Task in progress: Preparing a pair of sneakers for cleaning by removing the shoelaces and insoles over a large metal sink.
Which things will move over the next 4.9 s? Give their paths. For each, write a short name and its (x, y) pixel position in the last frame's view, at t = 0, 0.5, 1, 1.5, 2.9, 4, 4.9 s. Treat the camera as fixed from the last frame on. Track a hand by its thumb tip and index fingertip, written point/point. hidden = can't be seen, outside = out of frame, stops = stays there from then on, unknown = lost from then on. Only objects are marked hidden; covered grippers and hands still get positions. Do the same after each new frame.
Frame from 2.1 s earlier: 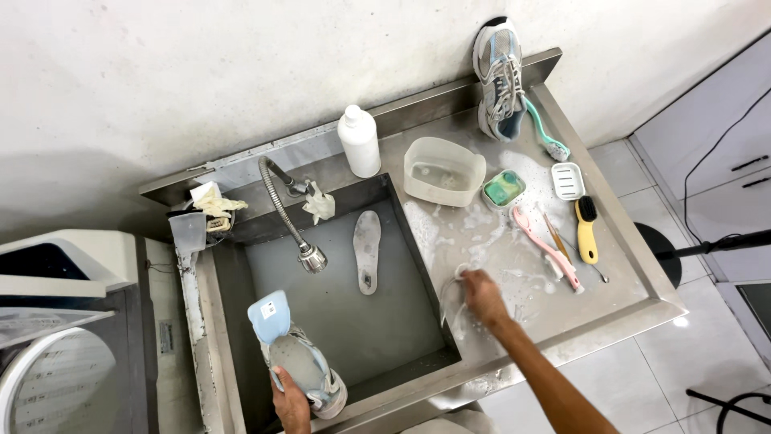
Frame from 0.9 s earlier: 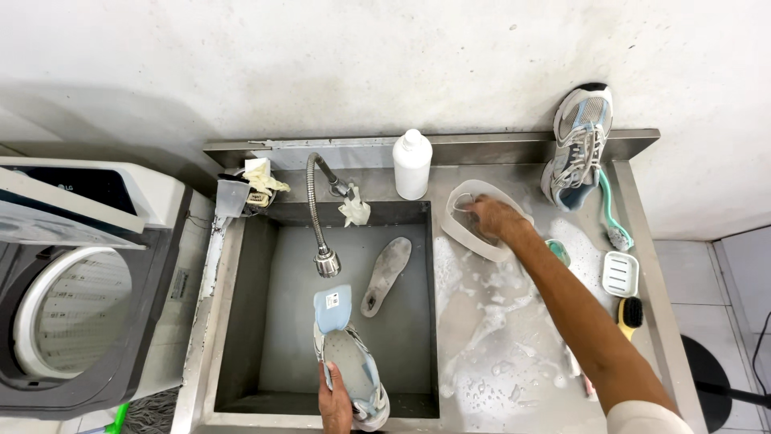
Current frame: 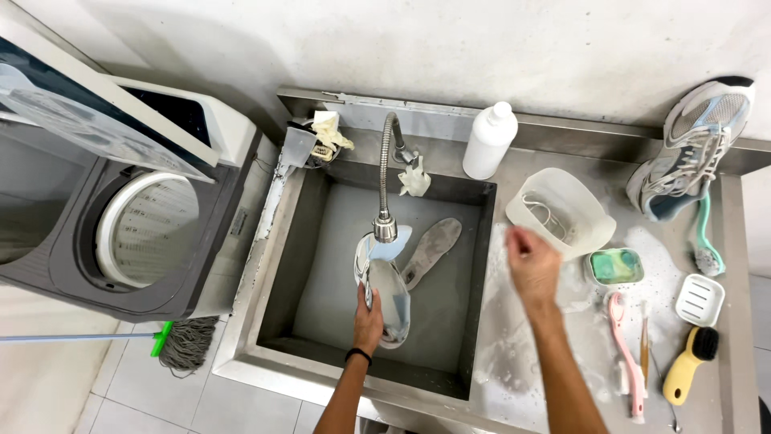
grey and blue sneaker: (383, 289) (360, 247) (370, 251) (408, 244) (461, 280) stops
grey and blue sneaker: (690, 149) (690, 149) (690, 149) (690, 149) (712, 141) (533, 327) (536, 321)
white shoelace: (692, 162) (692, 162) (692, 162) (692, 162) (711, 149) (542, 321) (553, 307)
left hand: (374, 287)/(361, 284) (348, 280)/(338, 285) (335, 309)/(322, 303) (339, 315)/(329, 307) (412, 335)/(407, 322) (536, 330)/(526, 300) (538, 328)/(536, 324)
right hand: (509, 236)/(510, 230) (373, 294)/(392, 261) (381, 291)/(393, 289) (412, 276)/(422, 282) (741, 165)/(727, 167) (573, 328)/(573, 324) (603, 288)/(605, 267)

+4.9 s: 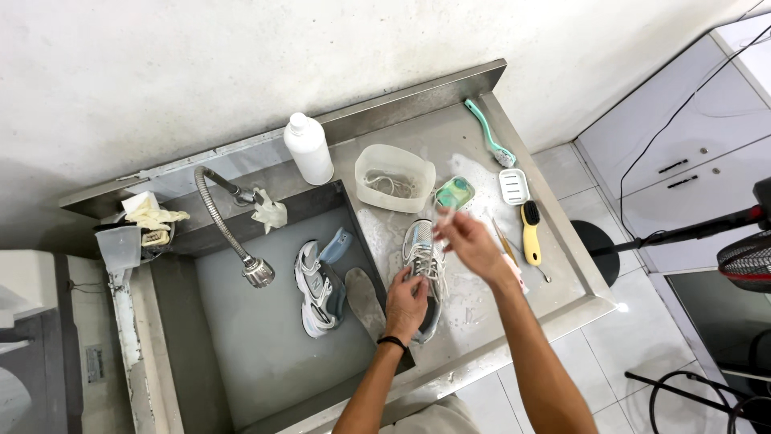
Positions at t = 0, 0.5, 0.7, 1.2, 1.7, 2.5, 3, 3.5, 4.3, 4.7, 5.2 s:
grey and blue sneaker: (423, 277) (422, 281) (422, 281) (426, 280) (439, 281) (439, 278) (438, 278) (431, 278) stops
white shoelace: (426, 259) (421, 270) (421, 272) (422, 267) (435, 263) (437, 264) (441, 264) (440, 263) (418, 275) (436, 263) (437, 260)
left hand: (426, 282)/(425, 279) (345, 244)/(329, 248) (350, 267)/(312, 258) (414, 287)/(407, 286) (429, 289)/(423, 295) (437, 290)/(431, 295) (438, 289)/(436, 274) (429, 280)/(415, 255) (367, 290)/(359, 293) (438, 285)/(435, 269) (447, 287)/(441, 287)
right hand: (440, 226)/(435, 210) (513, 249)/(515, 252) (493, 270)/(519, 271) (426, 282)/(425, 279) (433, 285)/(427, 278) (441, 296)/(436, 286) (467, 287)/(493, 258) (459, 296)/(461, 289) (467, 291)/(464, 295) (456, 293)/(458, 287) (459, 291)/(462, 287)

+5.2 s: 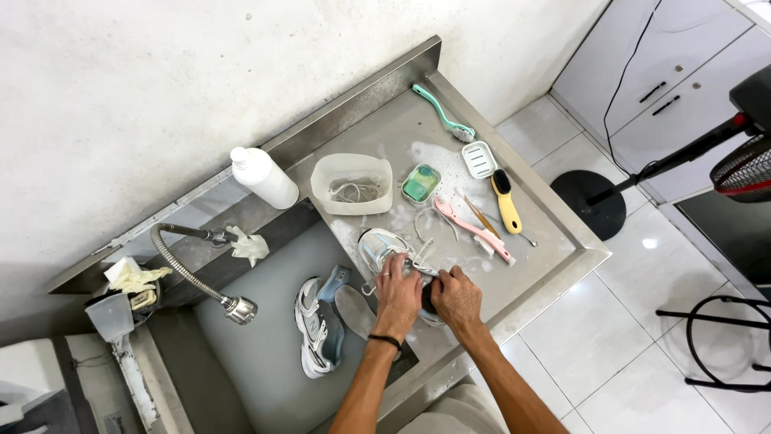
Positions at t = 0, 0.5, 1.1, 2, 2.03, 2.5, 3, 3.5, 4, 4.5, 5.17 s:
grey and blue sneaker: (400, 274) (381, 286) (378, 286) (392, 273) (392, 273) (390, 276) (393, 264) (401, 289) (395, 291) (382, 288) (386, 285)
white shoelace: (410, 256) (386, 274) (385, 270) (379, 268) (381, 265) (383, 259) (393, 257) (398, 273) (400, 271) (387, 274) (391, 270)
left hand: (422, 281)/(417, 282) (395, 325)/(392, 315) (394, 286)/(387, 278) (301, 306)/(274, 310) (302, 306)/(274, 310) (380, 274)/(373, 277) (384, 285)/(376, 271) (374, 278)/(377, 277) (367, 277)/(374, 292) (354, 279)/(356, 298) (377, 278)/(370, 281)
right hand: (437, 282)/(440, 276) (420, 290)/(426, 300) (398, 282)/(400, 279) (408, 272)/(414, 272) (408, 269)/(412, 268) (396, 263)/(398, 265) (399, 280)/(416, 278) (417, 280)/(428, 293) (449, 266)/(447, 278) (451, 286)/(445, 308) (398, 280)/(399, 271)

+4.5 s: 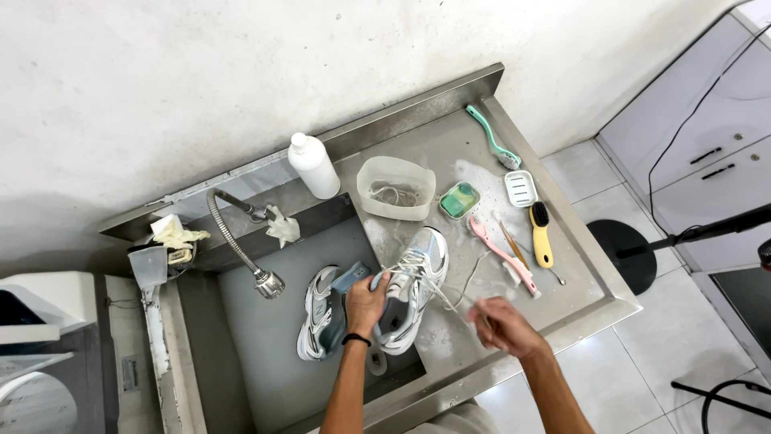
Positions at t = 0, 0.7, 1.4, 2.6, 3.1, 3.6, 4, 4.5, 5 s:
grey and blue sneaker: (410, 289) (417, 287) (424, 291) (429, 296) (429, 292) (424, 277) (433, 260) (442, 261) (452, 234)
white shoelace: (420, 276) (422, 274) (439, 283) (432, 282) (433, 285) (429, 272) (448, 276) (444, 282) (460, 266)
left hand: (385, 276)/(382, 294) (409, 279)/(400, 280) (407, 285)/(400, 290) (416, 290)/(419, 284) (418, 302)/(416, 312) (432, 293)/(434, 307) (463, 336)/(468, 339) (462, 347)/(434, 372) (463, 355)/(469, 357)
right hand: (481, 300)/(471, 321) (428, 285)/(430, 276) (472, 268)/(471, 275) (456, 304)/(454, 296) (471, 281)/(474, 278) (467, 256)/(465, 251) (470, 238)/(477, 228) (476, 228)/(486, 227) (497, 209)/(503, 216)

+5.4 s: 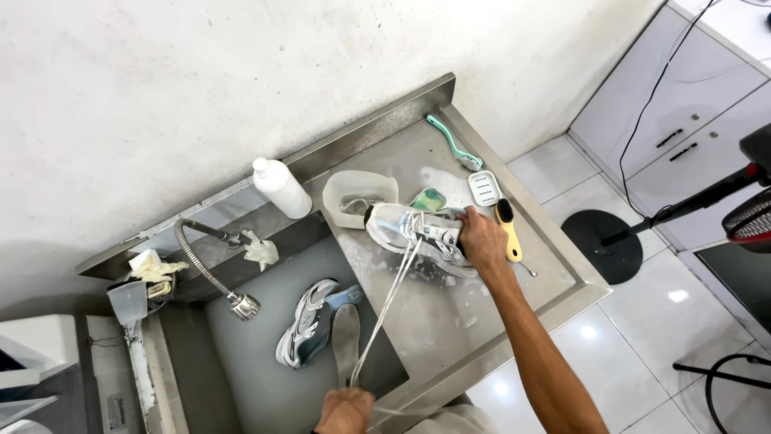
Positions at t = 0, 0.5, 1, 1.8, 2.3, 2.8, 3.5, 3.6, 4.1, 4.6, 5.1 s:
grey and blue sneaker: (420, 236) (379, 297) (384, 310) (395, 302) (400, 292) (384, 292) (360, 295) (356, 296) (354, 303) (383, 312) (374, 310)
white shoelace: (396, 283) (372, 286) (388, 287) (395, 283) (397, 274) (388, 280) (379, 297) (383, 292) (413, 309) (388, 292) (397, 309)
left hand: (359, 422)/(366, 413) (386, 317)/(362, 289) (376, 312)/(373, 297) (383, 293)/(383, 292) (382, 286)/(386, 300) (360, 277)/(359, 290) (333, 282)/(340, 297) (331, 284)/(338, 299) (341, 294)/(338, 312) (374, 321)/(363, 310) (369, 326)/(351, 299)
right hand: (460, 213)/(467, 218) (410, 326)/(418, 314) (386, 303)/(390, 306) (410, 287)/(405, 286) (406, 286)/(407, 300) (419, 306)/(411, 318) (447, 326)/(431, 369) (428, 336)/(427, 351) (462, 340)/(451, 330) (392, 297)/(406, 288) (402, 309)/(404, 311)

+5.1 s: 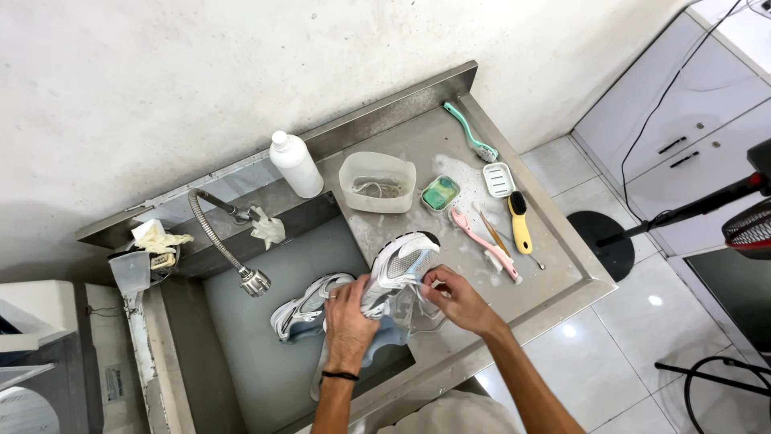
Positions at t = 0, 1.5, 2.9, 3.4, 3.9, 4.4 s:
grey and blue sneaker: (390, 289) (393, 275) (353, 283) (355, 287) (376, 289) (389, 311)
white shoelace: (416, 288) (431, 281) (398, 289) (403, 299) (413, 302) (426, 295)
left hand: (384, 305)/(367, 277) (367, 285)/(372, 265) (344, 285)/(334, 280) (346, 291)/(338, 288) (370, 293)/(362, 294) (359, 330)/(369, 316)
right hand: (421, 289)/(423, 291) (468, 295)/(473, 299) (494, 289)/(495, 305) (472, 301)/(465, 302) (419, 287)/(420, 278) (432, 277)/(429, 278)

